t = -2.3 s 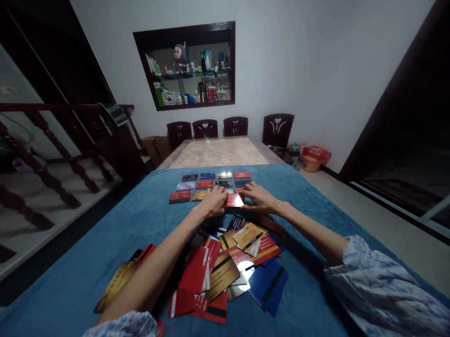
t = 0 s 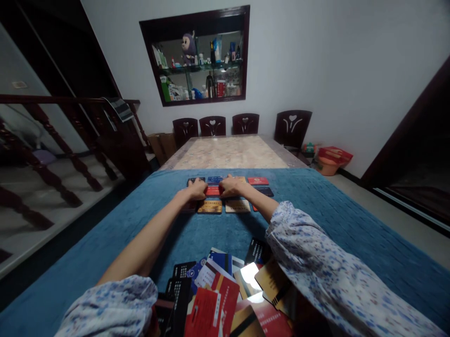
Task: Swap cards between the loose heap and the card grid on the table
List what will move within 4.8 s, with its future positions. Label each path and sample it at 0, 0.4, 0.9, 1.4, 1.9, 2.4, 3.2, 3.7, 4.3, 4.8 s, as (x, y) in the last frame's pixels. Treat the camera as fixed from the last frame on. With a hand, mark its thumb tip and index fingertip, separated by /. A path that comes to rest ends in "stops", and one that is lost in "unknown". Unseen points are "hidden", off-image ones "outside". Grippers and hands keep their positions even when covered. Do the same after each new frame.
gold VIP card: (273, 279) (273, 279) (273, 279) (273, 279) (273, 279) (273, 279) (273, 279) (273, 279) (276, 272) (269, 259)
left hand: (201, 198)/(206, 195) (201, 198)/(206, 195) (201, 198)/(207, 190) (202, 199)/(209, 189) (207, 191)/(212, 187) (222, 201)/(225, 200) (255, 241)/(259, 242) (281, 296)/(269, 288) (276, 298)/(265, 295) (256, 260)/(258, 264)
right hand: (222, 198)/(222, 191) (223, 197)/(223, 193) (222, 199)/(222, 191) (223, 196)/(223, 186) (238, 186)/(237, 188) (254, 197)/(252, 201) (285, 239)/(282, 243) (287, 271)/(277, 265) (291, 281)/(275, 265) (281, 257)/(271, 255)

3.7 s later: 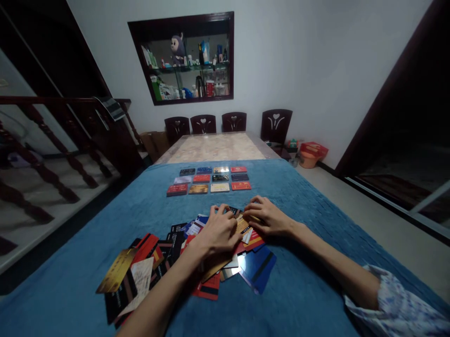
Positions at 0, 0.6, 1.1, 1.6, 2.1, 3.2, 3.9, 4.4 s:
gold VIP card: (242, 225) (241, 224) (237, 216) (235, 210) (233, 208) (234, 203) (235, 206) (235, 207)
left hand: (242, 234)/(236, 233) (239, 237)/(233, 237) (228, 218)/(231, 221) (221, 212)/(228, 210) (220, 211)/(227, 202) (225, 213)/(227, 197) (226, 214)/(229, 201) (224, 216)/(229, 204)
right hand: (248, 222)/(243, 221) (250, 228)/(242, 221) (244, 214)/(239, 215) (243, 207)/(237, 206) (245, 208)/(236, 202) (244, 204)/(234, 192) (243, 211)/(236, 198) (243, 214)/(238, 202)

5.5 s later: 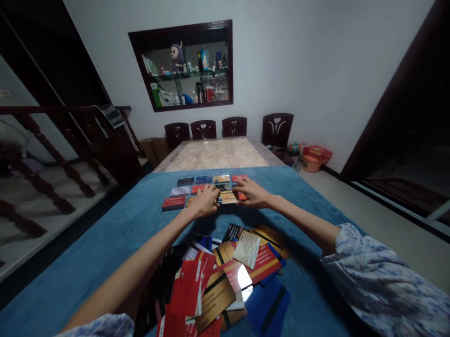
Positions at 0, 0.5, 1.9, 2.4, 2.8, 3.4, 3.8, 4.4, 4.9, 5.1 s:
gold VIP card: (227, 197) (224, 186) (222, 178) stops
left hand: (216, 205)/(219, 200) (214, 193)/(217, 188) (214, 184)/(216, 183) (215, 184)/(216, 183) (214, 184)/(216, 183) (216, 180)/(219, 176) (216, 183)/(219, 184) (214, 191)/(219, 191) (221, 208)/(229, 208) (221, 215)/(231, 215)
right hand: (237, 204)/(235, 196) (233, 191)/(232, 188) (229, 182)/(228, 180) (230, 182)/(230, 181) (230, 182)/(229, 180) (229, 180)/(227, 175) (232, 178)/(232, 178) (240, 186)/(241, 188) (251, 203)/(251, 205) (255, 211)/(255, 214)

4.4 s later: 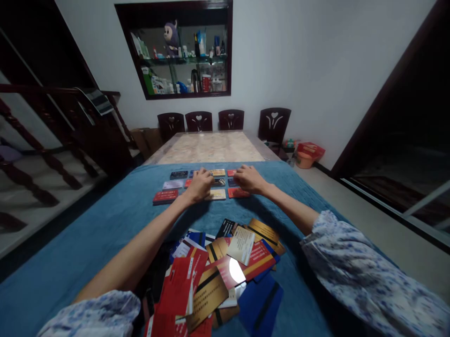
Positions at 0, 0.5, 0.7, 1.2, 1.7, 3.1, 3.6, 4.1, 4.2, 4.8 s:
black card with pale back: (241, 245) (241, 245) (241, 245) (241, 245) (243, 248) (237, 230) (235, 225) (233, 225) (233, 225) (232, 221)
left hand: (208, 185)/(213, 186) (215, 204)/(223, 203) (215, 211)/(225, 210) (231, 236)/(235, 235) (247, 264)/(239, 251) (228, 233)/(226, 240) (218, 229)/(227, 225) (216, 230)/(226, 225) (215, 231)/(226, 224) (214, 225)/(223, 217)
right hand: (235, 181)/(236, 182) (246, 199)/(246, 201) (249, 207)/(250, 209) (251, 224)/(249, 227) (251, 238)/(236, 237) (247, 226)/(239, 228) (248, 222)/(238, 215) (249, 224)/(237, 216) (249, 224)/(237, 216) (247, 227)/(236, 212)

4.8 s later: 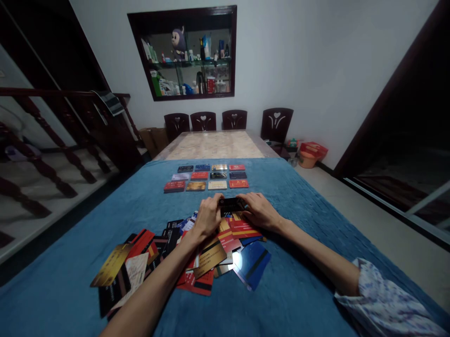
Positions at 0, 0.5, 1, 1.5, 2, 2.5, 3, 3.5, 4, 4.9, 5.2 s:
black card with pale back: (231, 205) (232, 203) (233, 204) (233, 205) (226, 196) (220, 184) (218, 177) stops
left hand: (217, 208)/(224, 202) (219, 212)/(225, 200) (220, 213)/(226, 197) (220, 213)/(226, 197) (216, 206)/(220, 194) (210, 193)/(215, 184) (209, 183)/(213, 176) (209, 179)/(214, 174) stops
right hand: (245, 211)/(235, 198) (245, 208)/(237, 196) (244, 209)/(235, 195) (244, 210)/(235, 197) (237, 204)/(230, 191) (229, 192)/(225, 183) (227, 182)/(225, 177) stops

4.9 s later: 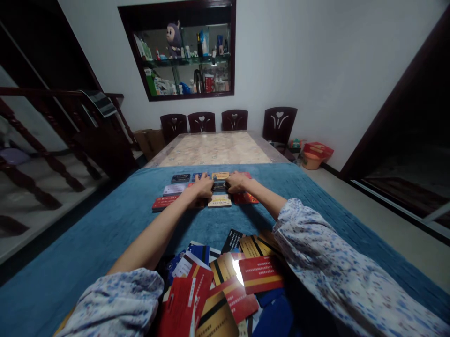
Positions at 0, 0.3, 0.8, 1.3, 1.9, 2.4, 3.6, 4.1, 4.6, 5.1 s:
red card with gold stripe: (261, 274) (261, 274) (261, 274) (261, 274) (261, 274) (262, 275) (256, 254) (253, 243) (251, 240) (247, 236)
left hand: (208, 194)/(213, 189) (208, 191)/(214, 186) (211, 189)/(215, 193) (224, 207)/(231, 211) (245, 243)/(250, 245) (253, 293)/(247, 281) (239, 255)/(242, 257) (231, 246)/(243, 241) (230, 248)/(244, 240) (225, 242)/(235, 236)
right hand: (230, 191)/(229, 186) (229, 191)/(228, 184) (242, 188)/(242, 191) (259, 205)/(260, 208) (271, 235)/(269, 237) (273, 273)/(267, 261) (270, 252)/(261, 249) (265, 240)/(257, 233) (266, 239)/(255, 231) (262, 240)/(252, 229)

